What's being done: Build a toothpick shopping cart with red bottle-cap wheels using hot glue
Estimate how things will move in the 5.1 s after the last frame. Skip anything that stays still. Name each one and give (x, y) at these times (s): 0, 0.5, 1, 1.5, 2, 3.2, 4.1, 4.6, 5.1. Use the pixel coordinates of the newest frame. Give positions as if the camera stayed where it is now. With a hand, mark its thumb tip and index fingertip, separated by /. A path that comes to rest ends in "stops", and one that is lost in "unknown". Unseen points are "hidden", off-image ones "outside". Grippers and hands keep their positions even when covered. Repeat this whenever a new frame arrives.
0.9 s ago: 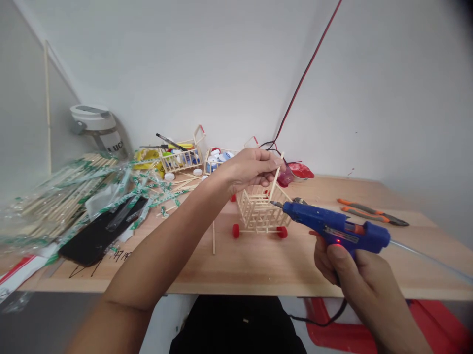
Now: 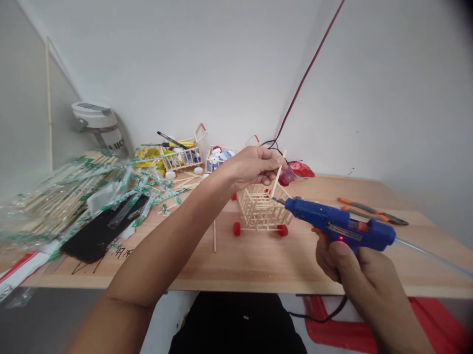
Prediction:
blue hot glue gun: (341, 226) (342, 226) (342, 227) (345, 225) (377, 218) (391, 213) (390, 207) stops
wooden stick: (279, 175) (278, 174) (278, 174) (278, 173) (277, 171) (272, 156) (281, 174) (279, 179) (280, 181)
left hand: (283, 162)/(286, 168) (284, 161)/(285, 169) (284, 161)/(284, 167) (282, 161)/(286, 168) (280, 157)/(282, 162) (285, 139)/(279, 148) (293, 167)/(294, 174) (288, 174)/(289, 181) (288, 175)/(291, 183)
right hand: (326, 241)/(335, 272) (325, 243)/(336, 275) (328, 245)/(339, 277) (332, 243)/(337, 273) (395, 231)/(348, 241) (375, 211)/(389, 227) (320, 186)/(307, 192) stops

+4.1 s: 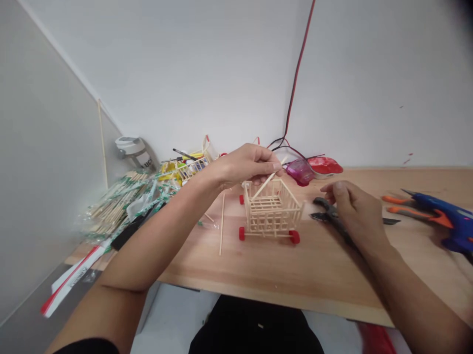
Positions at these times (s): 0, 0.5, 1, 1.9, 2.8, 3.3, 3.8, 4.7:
wooden stick: (270, 178) (269, 182) (270, 185) (272, 187) (272, 190) (275, 193) (279, 199) (283, 202)
left hand: (283, 169)/(281, 177) (280, 176)/(279, 184) (280, 178)/(280, 187) (284, 183)/(279, 190) (285, 186)/(279, 193) (287, 191)/(279, 196) (291, 198)/(290, 205) (293, 201)/(291, 208)
right hand: (336, 185)/(324, 193) (338, 188)/(324, 195) (338, 188)/(323, 196) (337, 187)/(321, 195) (337, 186)/(321, 195) (338, 185)/(321, 195) (336, 184)/(321, 196) (312, 201)/(310, 204)

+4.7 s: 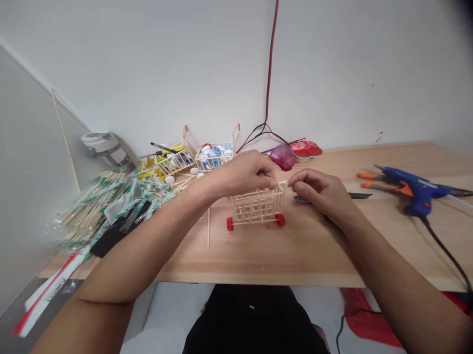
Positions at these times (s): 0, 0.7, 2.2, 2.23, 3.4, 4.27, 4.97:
wooden stick: (263, 188) (261, 190) (260, 192) (260, 192) (260, 192) (261, 188) (253, 189)
left hand: (273, 185)/(271, 192) (270, 186)/(272, 194) (269, 187)/(270, 195) (269, 187)/(270, 195) (273, 189)/(269, 194) (228, 207)/(226, 199) (234, 204)/(232, 201)
right hand: (291, 184)/(290, 187) (282, 193)/(284, 192) stops

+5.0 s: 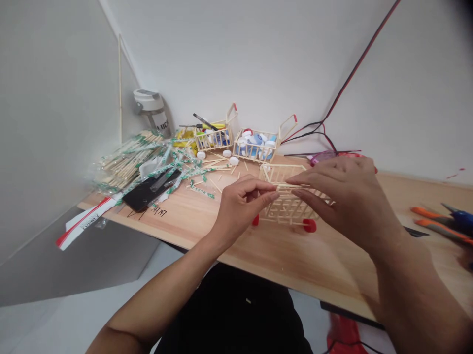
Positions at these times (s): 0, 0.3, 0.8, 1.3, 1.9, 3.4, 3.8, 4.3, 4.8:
left hand: (280, 195)/(278, 191) (280, 194)/(278, 193) (278, 193)/(277, 194) (279, 193)/(278, 194) (270, 192)/(268, 188) (245, 201)/(251, 195) (241, 190)/(248, 180) (315, 177)/(323, 179) (229, 183)/(234, 180)
right hand: (293, 189)/(290, 185) (292, 187)/(293, 187) (292, 189)/(292, 189) (291, 188)/(291, 190) (372, 178)/(349, 178) (344, 208)/(321, 211) (354, 207)/(330, 206) (346, 209)/(327, 207) (346, 208)/(326, 208)

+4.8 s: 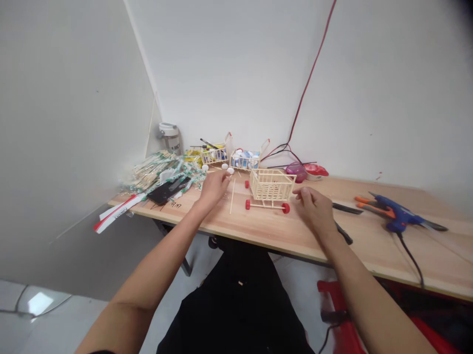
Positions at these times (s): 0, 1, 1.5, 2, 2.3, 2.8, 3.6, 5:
wooden stick: (233, 197) (213, 179) (202, 170) (207, 183) (215, 193) (225, 199) stops
left hand: (230, 179)/(233, 177) (215, 190)/(221, 190) (206, 171)/(205, 175) (213, 184)/(211, 184) (220, 197)/(219, 198) (231, 209)/(229, 212) stops
right hand: (303, 190)/(294, 194) (306, 189)/(298, 195) (312, 188)/(302, 194) (318, 193)/(305, 197) (253, 220)/(249, 220) (237, 226)/(235, 230) (237, 226)/(236, 234) (237, 227)/(236, 235)

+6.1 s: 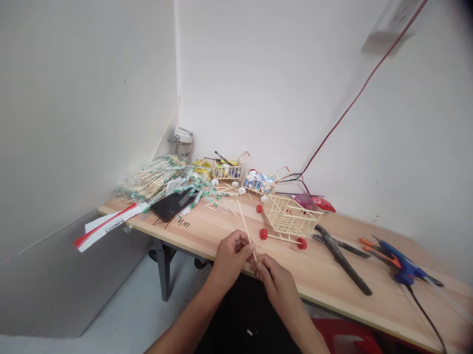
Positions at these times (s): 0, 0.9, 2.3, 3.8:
wooden stick: (247, 230) (247, 229) (251, 227) (286, 262)
left hand: (255, 246)/(251, 247) (255, 242)/(250, 245) (262, 241)/(255, 247) (300, 275)/(287, 277)
right hand: (258, 263)/(256, 274) (257, 258)/(254, 269) (259, 258)/(257, 270) (297, 294)/(291, 311)

